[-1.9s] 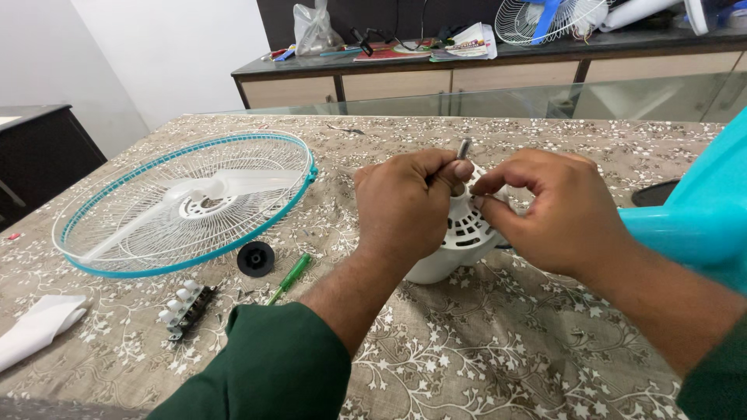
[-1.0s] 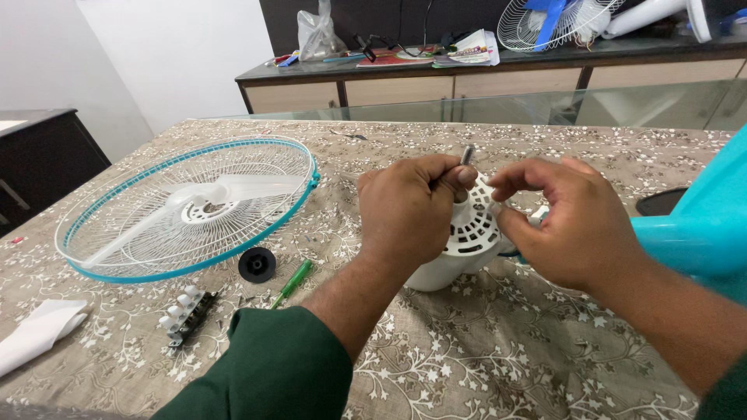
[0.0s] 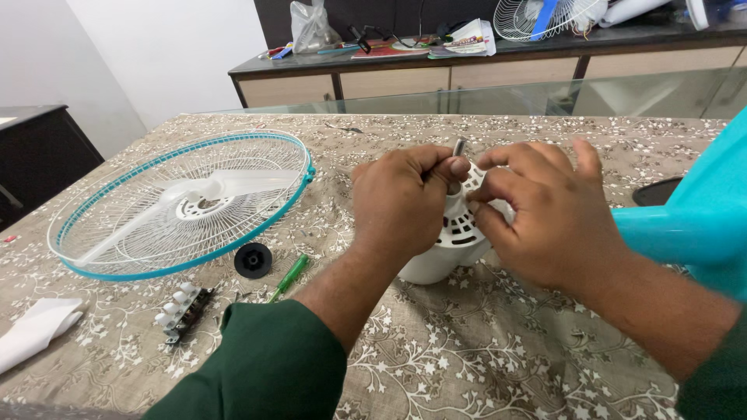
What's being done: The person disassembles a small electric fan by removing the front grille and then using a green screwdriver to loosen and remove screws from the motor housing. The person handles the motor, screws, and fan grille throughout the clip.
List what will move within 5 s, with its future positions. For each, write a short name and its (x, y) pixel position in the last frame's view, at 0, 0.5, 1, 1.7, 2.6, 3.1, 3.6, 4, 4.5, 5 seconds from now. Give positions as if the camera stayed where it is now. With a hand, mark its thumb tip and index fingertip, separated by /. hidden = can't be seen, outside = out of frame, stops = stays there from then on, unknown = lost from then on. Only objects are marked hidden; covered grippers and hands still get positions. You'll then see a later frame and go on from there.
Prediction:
right hand: (478, 210)/(481, 199) (477, 213)/(476, 190) (453, 229)/(467, 165) (447, 215)/(468, 166) (468, 198)/(479, 189) (483, 168)/(489, 169) (482, 168)/(489, 171) (478, 183)/(485, 183) (484, 191)/(489, 184) (485, 191)/(481, 181)

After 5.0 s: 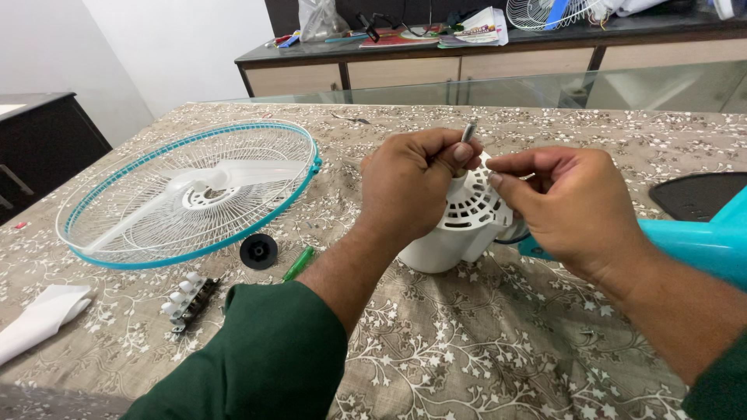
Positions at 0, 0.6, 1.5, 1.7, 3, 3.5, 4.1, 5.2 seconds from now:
small metal screw: (489, 171) (480, 184) (480, 187) (481, 187) (484, 189) (484, 191) hidden hidden
right hand: (496, 183)/(491, 173) (488, 190)/(486, 182) (486, 194)/(491, 186) (485, 196)/(493, 186) (487, 196)/(490, 193) (484, 195)/(493, 196) (487, 201)/(490, 194) (397, 358)/(361, 322)

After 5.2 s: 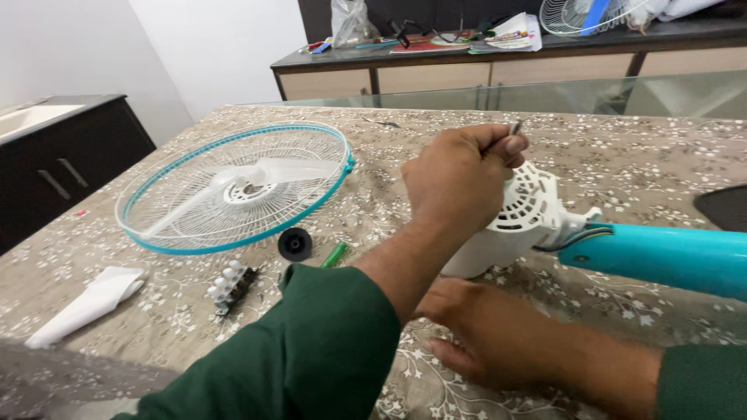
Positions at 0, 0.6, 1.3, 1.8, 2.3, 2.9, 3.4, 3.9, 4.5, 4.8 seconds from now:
white fan motor housing on teal stand: (509, 228) (526, 227) (515, 227) (511, 229) (513, 223) stops
green screwdriver: (334, 255) hidden hidden (653, 161) (604, 125) (605, 124) (610, 125) (599, 119) (595, 125) (594, 117)
left hand: (514, 143)/(519, 145) (517, 145)/(527, 137) (524, 135)/(529, 134) (525, 139)/(528, 144) (527, 136)/(530, 138) (527, 136)/(528, 135) (530, 130)/(533, 133) (534, 130)/(536, 131) (532, 130)/(534, 133) (529, 135)/(531, 137)
right hand: (436, 352)/(402, 315) (355, 294)/(340, 269) (417, 337)/(403, 329) (647, 170)/(608, 171) (602, 118)/(585, 123) (601, 119)/(584, 125) (598, 121)/(583, 123) (558, 134)/(640, 48) (603, 103)/(635, 69) (574, 110)/(611, 62)

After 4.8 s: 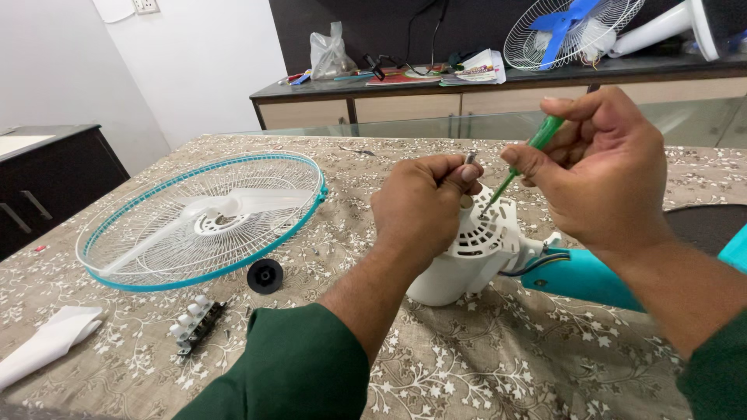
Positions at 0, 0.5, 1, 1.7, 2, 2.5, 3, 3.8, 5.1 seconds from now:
white fan motor housing on teal stand: (468, 254) (466, 255) (470, 254) (469, 255) (468, 254) (462, 253) (448, 246) (441, 244) (441, 249)
green screwdriver: (525, 156) (505, 154) (511, 152) (568, 161) (553, 214) (520, 218) (515, 206) (527, 195) (489, 179)
left hand: (474, 171)/(477, 173) (474, 170)/(478, 175) (477, 170)/(481, 171) (480, 168)/(482, 171) (479, 170)/(481, 172) (468, 168)/(472, 169) (449, 161)/(457, 172) (436, 179)/(431, 193) (454, 174)/(455, 187)
right hand: (509, 150)/(536, 109) (504, 159)/(519, 109) (505, 164)/(527, 113) (561, 154)/(586, 106) (532, 278)/(538, 220) (510, 281)/(507, 234) (508, 266)/(510, 231) (505, 254)/(535, 224) (452, 252)/(479, 182)

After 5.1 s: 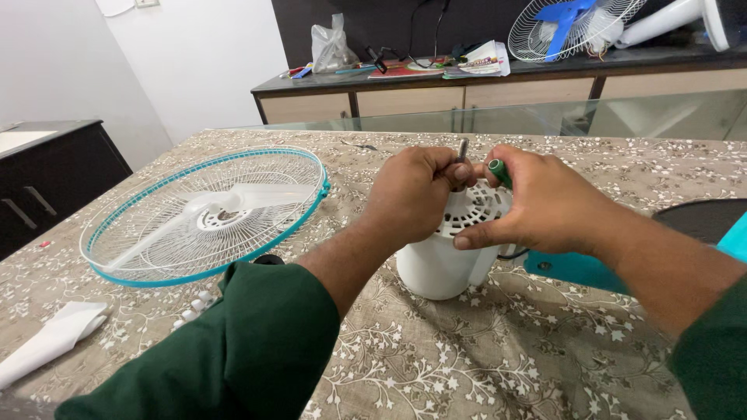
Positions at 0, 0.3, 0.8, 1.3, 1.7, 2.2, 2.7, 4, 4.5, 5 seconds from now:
white fan motor housing on teal stand: (449, 243) (454, 238) (454, 239) (457, 240) (458, 238) (461, 237) (455, 239) (454, 238) (461, 238) (465, 248)
green screwdriver: (500, 171) (559, 158) (533, 144) (529, 149) (526, 142) (509, 136) (519, 144) (524, 145) (555, 154) (542, 170)
left hand: (463, 167)/(464, 179) (464, 165)/(465, 179) (467, 162)/(471, 180) (467, 164)/(469, 181) (467, 163)/(469, 181) (472, 163)/(472, 180) (467, 163)/(467, 179) (464, 159)/(466, 178) (480, 170)/(476, 171) (468, 178)/(463, 154)
right hand: (461, 246)/(488, 175) (546, 117)/(526, 136) (555, 104)/(552, 111) (539, 116)/(538, 117) (511, 133)/(537, 109) (497, 143)/(525, 82) (495, 151)/(548, 98) (502, 145)/(554, 102) (539, 147)/(588, 111) (524, 165)/(569, 124)

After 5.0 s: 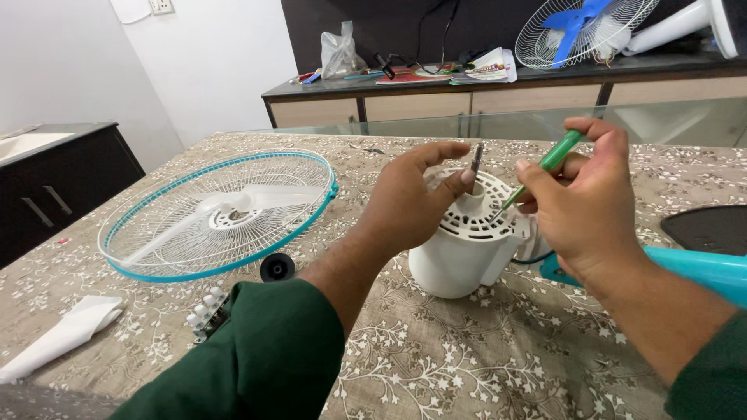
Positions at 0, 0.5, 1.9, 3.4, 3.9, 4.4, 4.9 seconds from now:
white fan motor housing on teal stand: (465, 237) (441, 235) (441, 235) (469, 228) (463, 232) stops
green screwdriver: (542, 169) (465, 244) (390, 315) (409, 310) stops
small metal screw: hidden (267, 319) hidden (526, 177) (478, 214) (474, 211) (475, 208)
left hand: (470, 176)/(465, 153) (380, 244)/(373, 233) (272, 299)/(267, 304) (477, 182)/(473, 180) (481, 179)/(482, 182) (487, 179)/(488, 179) (489, 176)/(491, 180)
right hand: (525, 164)/(568, 125) (439, 256)/(434, 222) (396, 339)/(379, 310) (529, 187)/(524, 176) (485, 225)/(480, 212) (480, 218)/(479, 211) (481, 218)/(483, 211)

